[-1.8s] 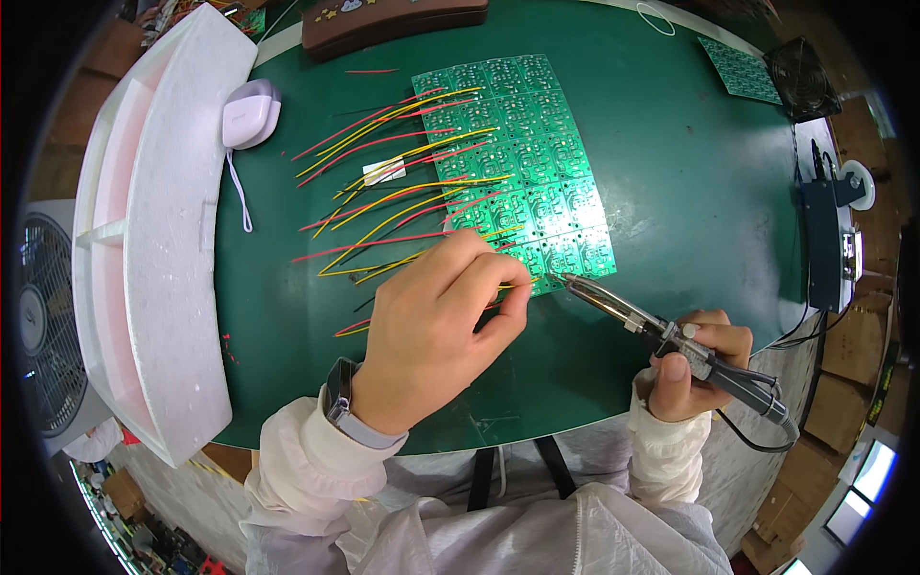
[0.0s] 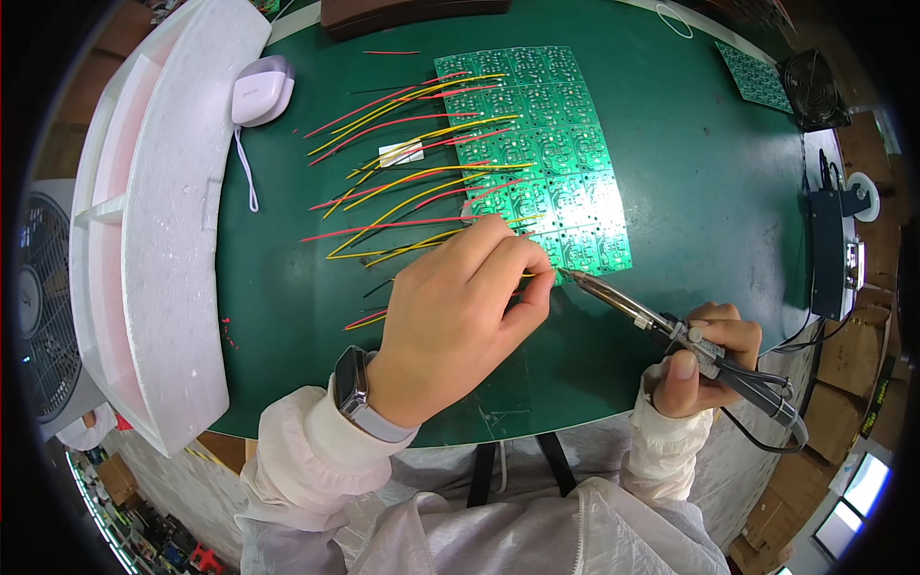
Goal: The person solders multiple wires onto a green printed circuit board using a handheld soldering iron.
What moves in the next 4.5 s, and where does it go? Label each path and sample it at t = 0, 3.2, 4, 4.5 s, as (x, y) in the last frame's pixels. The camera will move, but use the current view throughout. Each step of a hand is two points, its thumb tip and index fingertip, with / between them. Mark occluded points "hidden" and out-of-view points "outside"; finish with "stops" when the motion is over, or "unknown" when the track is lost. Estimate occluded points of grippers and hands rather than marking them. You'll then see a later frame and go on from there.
soldering iron: (699, 349) (697, 349) (730, 299) (735, 263)
left hand: (523, 280)/(525, 272) (527, 276)/(528, 272) (525, 270)/(527, 269) (536, 257)/(533, 263)
right hand: (672, 355)/(708, 326) (676, 372)/(711, 333) (723, 296)/(739, 288) (718, 259)/(742, 245)

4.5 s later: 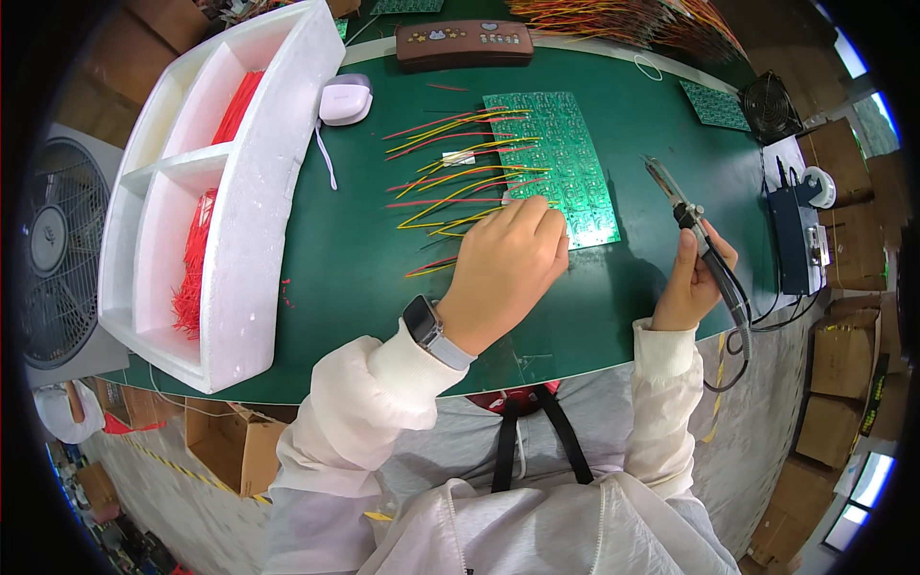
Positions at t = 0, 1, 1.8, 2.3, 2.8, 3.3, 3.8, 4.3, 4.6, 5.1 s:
soldering iron: (699, 239) (694, 234) (703, 227) (678, 140) (653, 152) (657, 172) (652, 170) (652, 170) (652, 170) (645, 168)
red wire: hidden hidden outside (506, 109) (504, 124) (514, 138) (497, 127) (499, 123) (511, 138) (515, 138)
left hand: (551, 237)/(551, 237) (237, 42)/(240, 37) outside (510, 114)/(503, 111) (513, 127)/(513, 122) (523, 141)/(525, 135) (521, 123)/(518, 122) (516, 117)/(512, 118) (526, 134)/(526, 128) (525, 139)/(525, 131)
right hand: (684, 236)/(703, 226) (684, 231)/(696, 221) (692, 218)/(703, 211) (660, 125)/(666, 124) (631, 147)/(645, 136) (637, 170)/(654, 163) (637, 168)/(652, 164) (636, 165)/(648, 162) (637, 164)/(649, 164) (629, 165)/(641, 163)

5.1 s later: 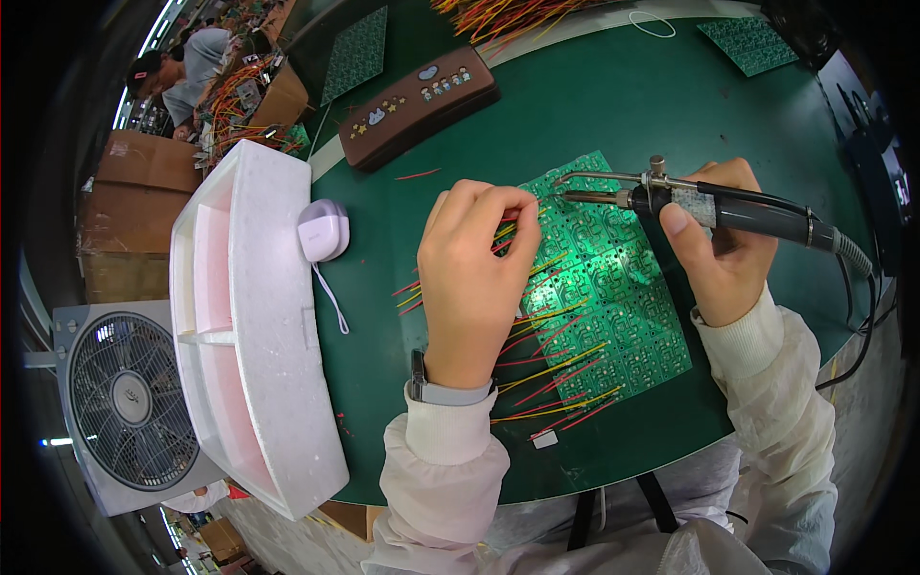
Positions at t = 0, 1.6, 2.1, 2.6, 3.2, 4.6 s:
soldering iron: (690, 207) (688, 218) (687, 225) (686, 224) (707, 194) (714, 242)
left hand: (523, 211)/(518, 203) (526, 210)/(521, 202) (526, 210)/(522, 204) (527, 212)/(523, 206) (525, 206)/(525, 193) (540, 253)/(537, 248)
right hand: (665, 214)/(684, 197) (656, 226)/(676, 202) (658, 231)/(679, 203) (656, 230)/(677, 202) (677, 199)/(695, 176) (686, 248)/(708, 219)

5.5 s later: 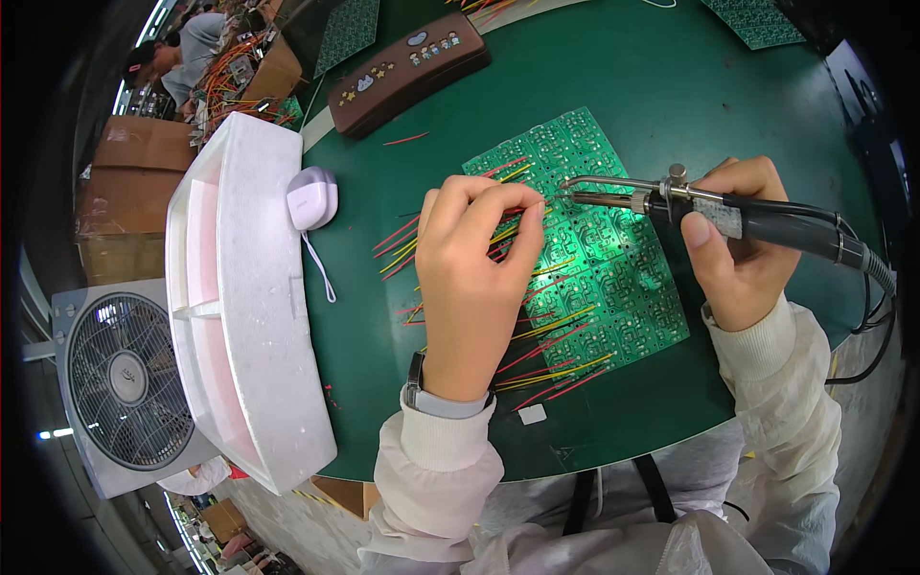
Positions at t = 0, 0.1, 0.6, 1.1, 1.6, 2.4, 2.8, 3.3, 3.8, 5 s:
soldering iron: (712, 214) (711, 214) (707, 217) (703, 226) (702, 230) (707, 223) (707, 223) (708, 224) (718, 216) (745, 158)
red wire: (512, 213) (512, 213) (511, 213) (515, 214) (514, 216) (518, 216) (519, 215) (518, 215) (517, 214) (468, 251)
left hand: (528, 213)/(523, 202) (527, 213)/(524, 201) (525, 213)/(523, 204) (529, 211)/(526, 206) (528, 212)/(524, 206) (528, 213)/(529, 208) (525, 213)/(525, 210) (525, 213)/(525, 210) (525, 214)/(524, 206) (219, 214)/(216, 208)
right hand: (683, 217)/(707, 196) (681, 216)/(705, 195) (677, 220)/(702, 199) (672, 231)/(699, 200) (668, 233)/(697, 205) (676, 230)/(698, 195) unknown

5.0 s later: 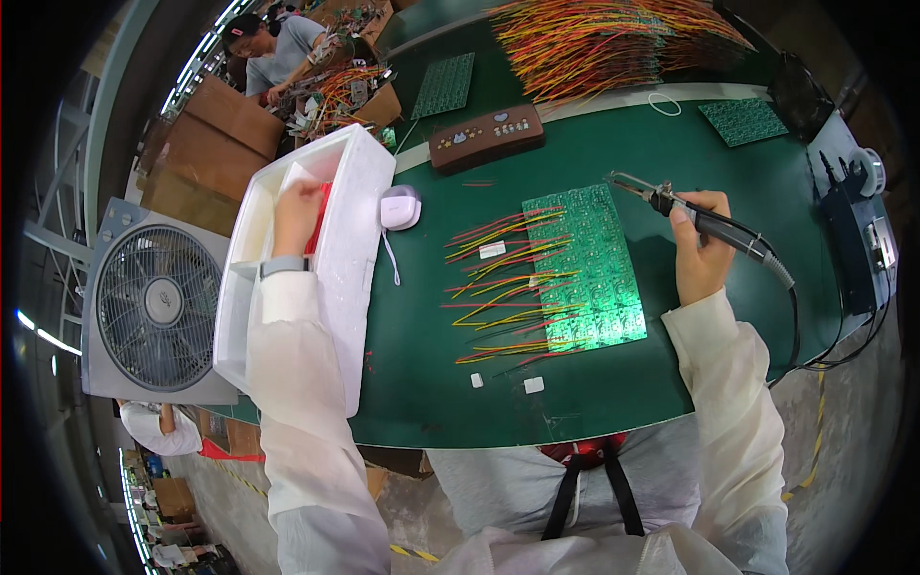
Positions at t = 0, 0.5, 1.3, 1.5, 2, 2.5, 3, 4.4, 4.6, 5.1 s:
soldering iron: (697, 218) (698, 214) (690, 214) (688, 215) (689, 214) (689, 222) (681, 244) (686, 279) stops
red wire: hidden hidden (328, 185) (328, 185) (306, 168) (544, 241) (557, 265) stops
left hand: (319, 192)/(316, 187) (343, 201)/(338, 203) (318, 182)/(320, 177) (319, 181)/(319, 178) (305, 165)/(305, 166) (551, 248)/(547, 243) (567, 272)/(567, 264) stops
right hand: (674, 207)/(683, 200) (678, 208)/(687, 201) (674, 209)/(682, 204) (674, 211)/(681, 204) (671, 207)/(682, 201) (663, 215)/(674, 208) (667, 241)/(676, 230) (675, 276)/(689, 280) (676, 276)/(690, 279) (677, 274)/(691, 273)

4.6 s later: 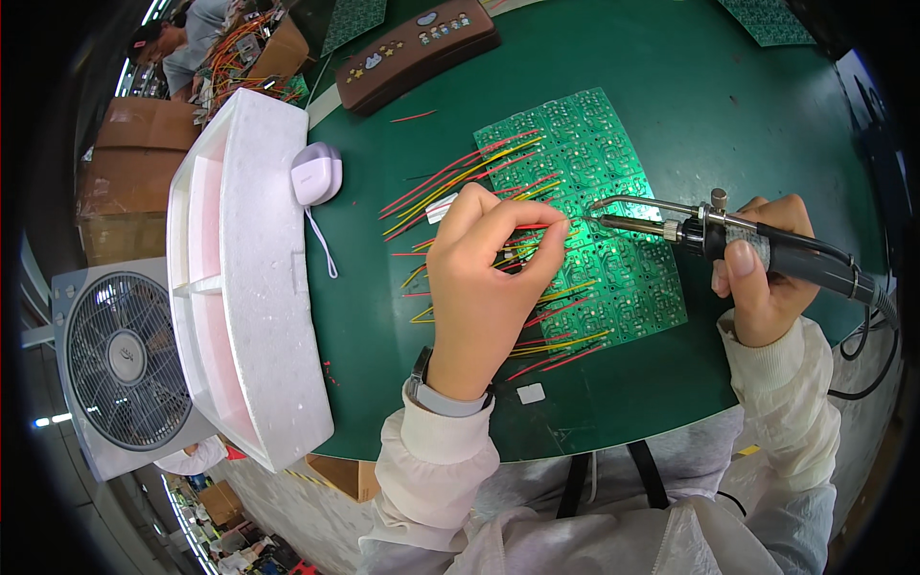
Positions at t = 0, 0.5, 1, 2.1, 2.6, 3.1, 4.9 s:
soldering iron: (739, 241) (736, 243) (736, 243) (727, 268) (737, 269) (729, 269) (725, 269)
right hand: (725, 241)/(740, 239) (730, 241)/(743, 231) (724, 242)/(740, 240) (709, 288)/(731, 246) (722, 285)/(741, 243) (717, 289)/(735, 242) (712, 288)/(733, 246)

